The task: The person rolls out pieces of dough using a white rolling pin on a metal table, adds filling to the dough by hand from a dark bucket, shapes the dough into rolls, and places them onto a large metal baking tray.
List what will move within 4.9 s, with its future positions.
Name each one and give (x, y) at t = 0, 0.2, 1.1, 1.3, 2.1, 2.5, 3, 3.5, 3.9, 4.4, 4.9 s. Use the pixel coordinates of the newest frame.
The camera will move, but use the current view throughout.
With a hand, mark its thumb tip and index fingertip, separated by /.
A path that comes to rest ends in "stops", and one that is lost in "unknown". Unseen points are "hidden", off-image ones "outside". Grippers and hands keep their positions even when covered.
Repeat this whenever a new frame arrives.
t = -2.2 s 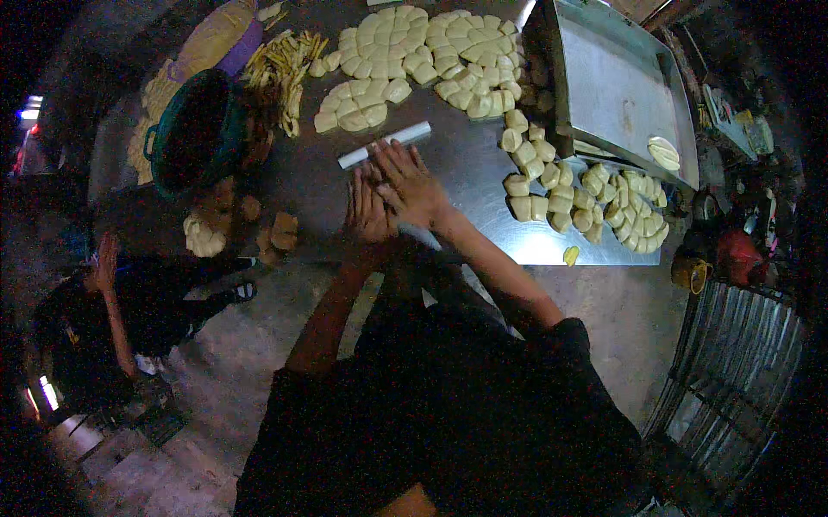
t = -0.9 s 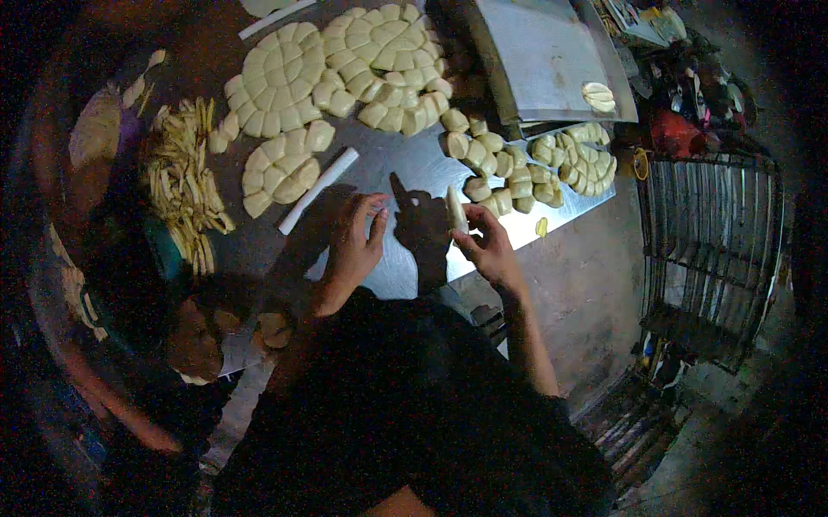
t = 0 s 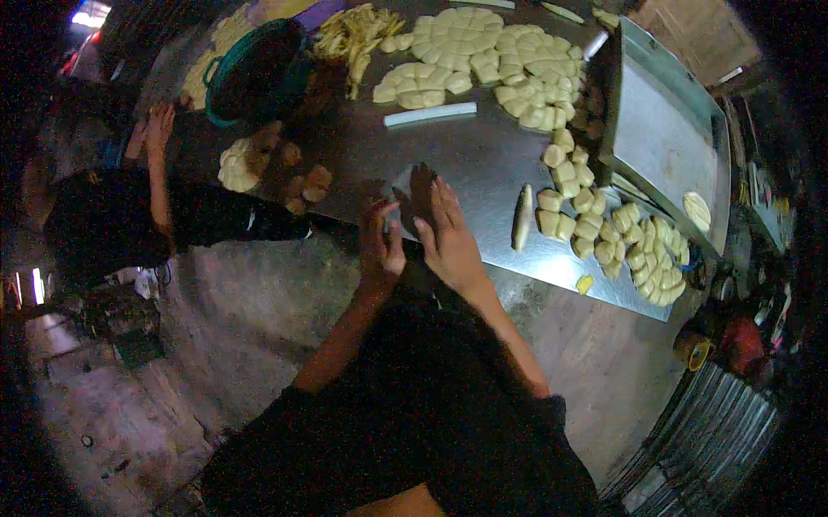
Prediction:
pale dough piece: hidden (551, 155) (529, 151) (447, 159) (389, 298) (414, 108) (311, 91) (252, 88) (263, 96) (404, 220) (558, 351)
yellow banana strip: hidden hidden hidden hidden hidden hidden hidden hidden (276, 102) (426, 217) (561, 299)
left hand: (396, 220)/(396, 204) (351, 211)/(353, 196) (396, 198)/(401, 166) (407, 172)/(409, 145) (481, 320)/(463, 232) (399, 138)/(368, 104) (352, 111)/(343, 97) (326, 131)/(324, 121) (268, 132)/(257, 117) (341, 182)/(416, 180) (514, 326)/(542, 252)
right hand: (421, 227)/(438, 190) (400, 238)/(401, 201) (541, 156)/(542, 147) (478, 154)/(467, 145) (407, 277)/(426, 190) (436, 91)/(436, 73) (279, 100)/(270, 98) (257, 82)/(271, 89) (299, 77)/(285, 79) (447, 181)/(435, 153) (572, 339)/(586, 277)

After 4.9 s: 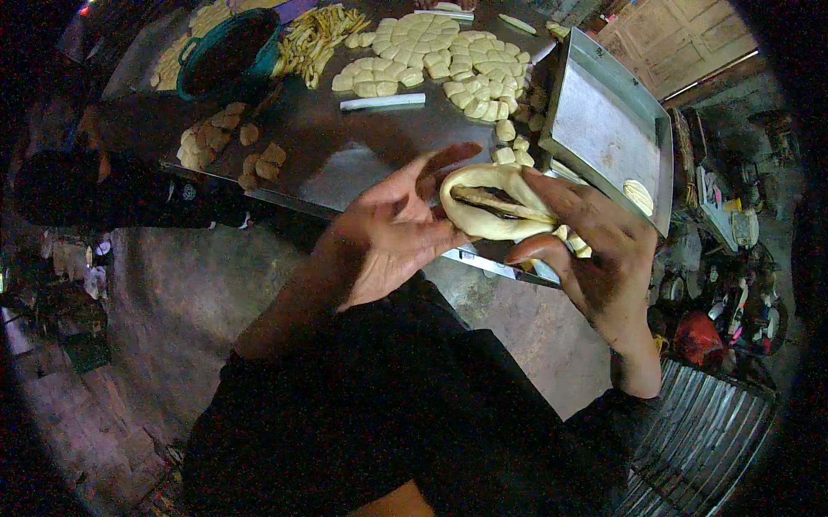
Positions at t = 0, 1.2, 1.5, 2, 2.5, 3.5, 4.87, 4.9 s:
white rolling pin: (383, 101) (383, 101) (383, 101) (379, 103) (358, 154) (378, 145) (353, 177) (353, 173)
pale dough piece: (497, 203) (362, 151) stops
left hand: (456, 222)/(477, 169) (373, 163)/(335, 137) (372, 148)/(336, 120) (354, 153)/(311, 137) (352, 163)/(343, 145) (385, 136)/(379, 121) (350, 187)/(338, 174) (349, 185)/(337, 174)
right hand: (516, 253)/(518, 178) (391, 173)/(417, 155) (390, 162)/(424, 141) (393, 127)/(419, 106) (391, 165)/(388, 146) (419, 156)/(444, 136) (393, 169)/(407, 142) (392, 167)/(405, 140)

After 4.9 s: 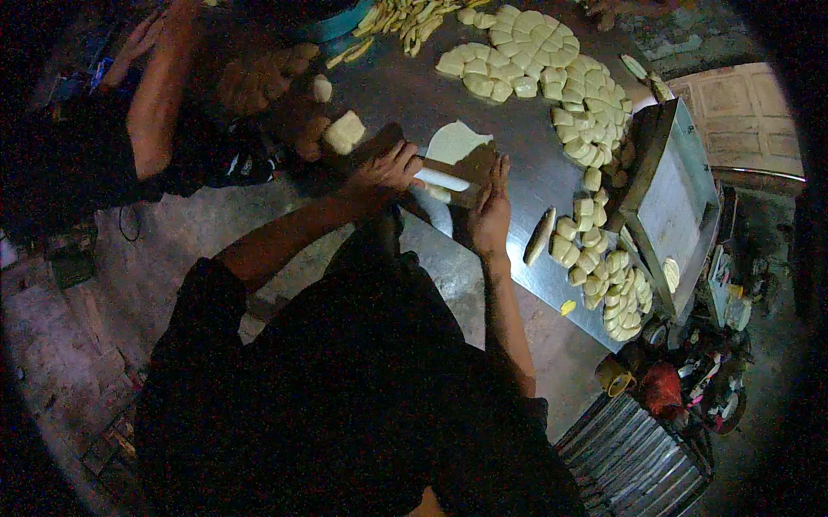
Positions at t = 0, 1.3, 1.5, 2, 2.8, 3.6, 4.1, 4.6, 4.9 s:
white rolling pin: (435, 177) (482, 104) stops
pale dough piece: (453, 153) (466, 139) (465, 151) (467, 129) (539, 241) stops
pale dough piece: hidden (594, 184) (594, 184) (594, 184) (594, 184) (594, 184) (594, 184) (601, 194) (612, 198)
left hand: (421, 183)/(410, 166) (451, 168)/(452, 133) (436, 194)/(441, 160) (455, 141)/(456, 114) (543, 228)/(552, 231) (465, 246)/(479, 229) (434, 205)/(445, 180) (441, 183)/(465, 160) (467, 199)/(477, 170)
right hand: (479, 185)/(499, 157) (469, 157)/(498, 133) (467, 192)/(489, 164) (476, 147)/(489, 121) (527, 271)/(539, 271) (516, 289)/(536, 266) (489, 223)/(493, 191) (605, 197)/(606, 190) (617, 206)/(610, 194)

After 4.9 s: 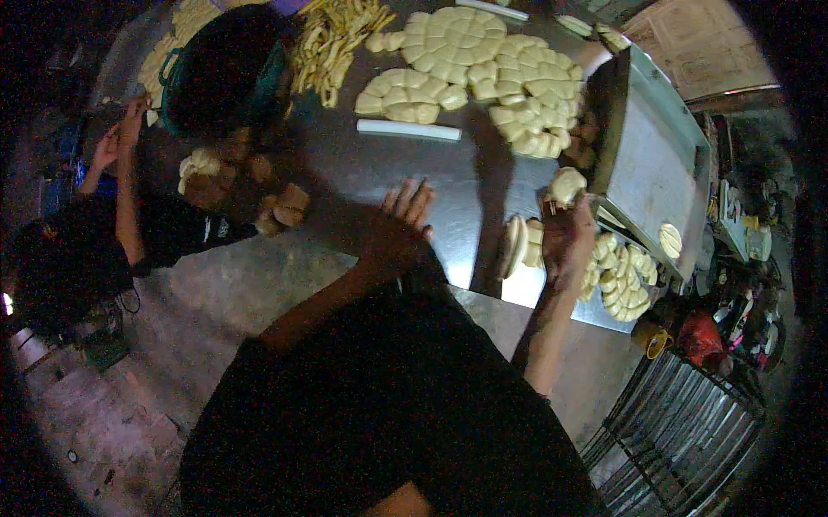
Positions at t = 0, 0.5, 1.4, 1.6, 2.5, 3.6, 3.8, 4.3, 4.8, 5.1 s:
pale dough piece: (567, 186) (532, 265) (226, 99) (225, 108) (222, 196) (573, 391) (517, 361) (399, 215) (399, 213) (394, 208)
yellow banana strip: hidden hidden hidden hidden (240, 180) (567, 354) (504, 326) hidden hidden hidden
left hand: (425, 225)/(426, 194) (507, 265)/(506, 241) (240, 103)/(253, 86) (231, 100)/(242, 87) (233, 218)/(215, 193) (546, 361)/(539, 335) (505, 353)/(516, 300) (388, 229)/(393, 193) (392, 208)/(369, 181) (397, 197)/(363, 153)
right hand: (577, 191)/(568, 177) (524, 253)/(531, 216) (251, 102)/(231, 85) (233, 107)/(226, 103) (251, 152)/(226, 132) (579, 381)/(591, 361) (545, 335)/(547, 317) (426, 234)/(418, 197) (433, 220)/(453, 206) (414, 201)/(448, 172)

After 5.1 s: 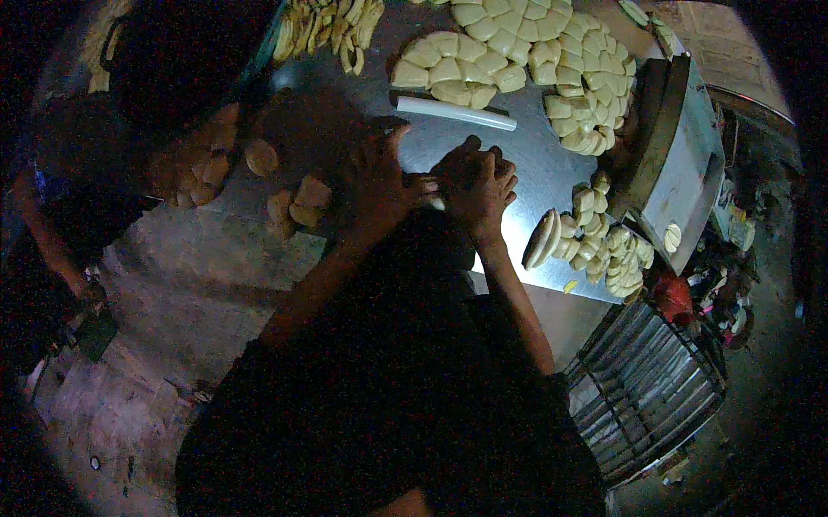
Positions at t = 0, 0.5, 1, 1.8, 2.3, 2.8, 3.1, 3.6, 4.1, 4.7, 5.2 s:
white rolling pin: (455, 112) (455, 112) (431, 139) (429, 130) (459, 156) (437, 181) (424, 199) (438, 182) (461, 127) (425, 190) (412, 191)
left hand: (435, 182)/(396, 127) (417, 167)/(367, 130) (398, 153)/(358, 126) (421, 144)/(412, 119) (457, 135)/(445, 118) (420, 150)/(402, 124) (407, 190)/(387, 162) (425, 158)/(405, 141) (446, 115)/(431, 95) (398, 157)/(381, 128) (396, 200)/(377, 180)
right hand: (447, 179)/(485, 151) (456, 169)/(505, 154) (460, 152)/(468, 128) (458, 125)/(482, 82) (508, 139)/(543, 122) (479, 133)/(511, 106) (467, 178)/(495, 147) (478, 162)/(500, 128) (514, 80)/(547, 66) (482, 157)/(511, 131) (461, 197)/(478, 162)

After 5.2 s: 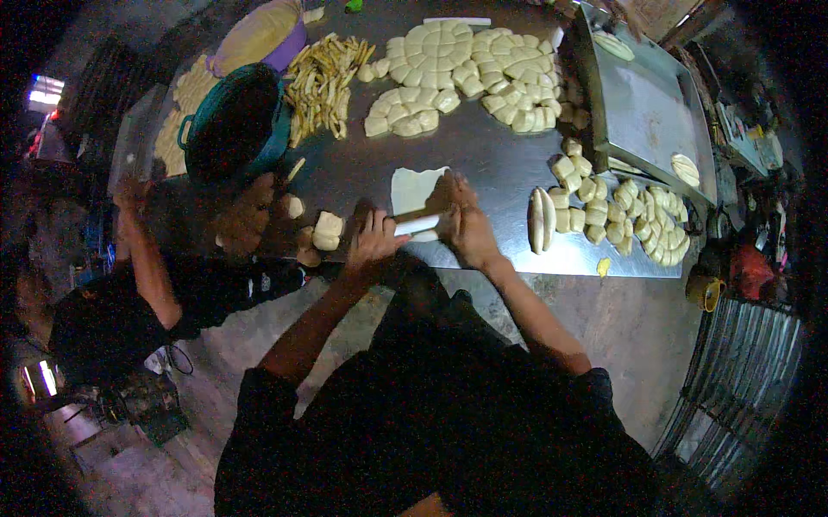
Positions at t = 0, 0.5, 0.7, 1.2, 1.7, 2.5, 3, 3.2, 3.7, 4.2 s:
white rolling pin: (417, 225) (420, 166) (411, 161) (413, 147) stops
tapered dough roll: (547, 220) (547, 220) (547, 220) (547, 220) (547, 220) (547, 220) (547, 220) (547, 220) (551, 230) (495, 204)
pale dough piece: (537, 221) (537, 221) (537, 221) (537, 221) (537, 221) (537, 221) (537, 221) (537, 221) (540, 231) (494, 217)
pale dough piece: (418, 199) (418, 199) (418, 199) (423, 194) (421, 184) (425, 173) (522, 233) (528, 234) (527, 237) (485, 227)
left hand: (408, 239)/(388, 224) (389, 132)/(371, 130) (376, 152)/(368, 146) (428, 249)/(416, 221) (432, 221)/(413, 192) (418, 184)/(414, 172) (512, 220)/(526, 216) (525, 213)/(548, 209) (541, 215)/(550, 201) (456, 194)/(453, 185)
right hand: (452, 211)/(455, 178) (436, 109)/(454, 79) (451, 115)/(457, 97) (428, 231)/(435, 192) (436, 216)/(439, 180) (429, 179)/(427, 159) (514, 255)/(528, 250) (526, 265)/(544, 262) (547, 251)/(555, 257) (535, 231)/(541, 225)

